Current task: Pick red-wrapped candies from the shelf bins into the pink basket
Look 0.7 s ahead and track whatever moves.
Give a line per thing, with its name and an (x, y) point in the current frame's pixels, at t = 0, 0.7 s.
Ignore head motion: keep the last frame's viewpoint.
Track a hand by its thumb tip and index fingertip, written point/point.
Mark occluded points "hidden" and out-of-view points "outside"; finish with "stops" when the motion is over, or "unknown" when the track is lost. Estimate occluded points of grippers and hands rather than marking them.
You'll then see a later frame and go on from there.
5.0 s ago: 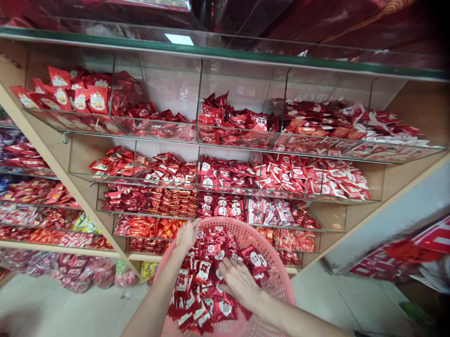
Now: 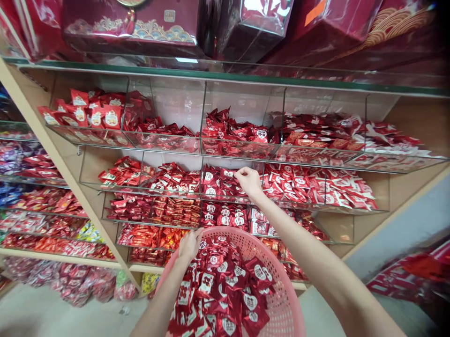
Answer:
small red-and-white wrapped candy: (230, 173) (250, 263)
right hand: (237, 174)/(237, 178) (248, 260)/(251, 262)

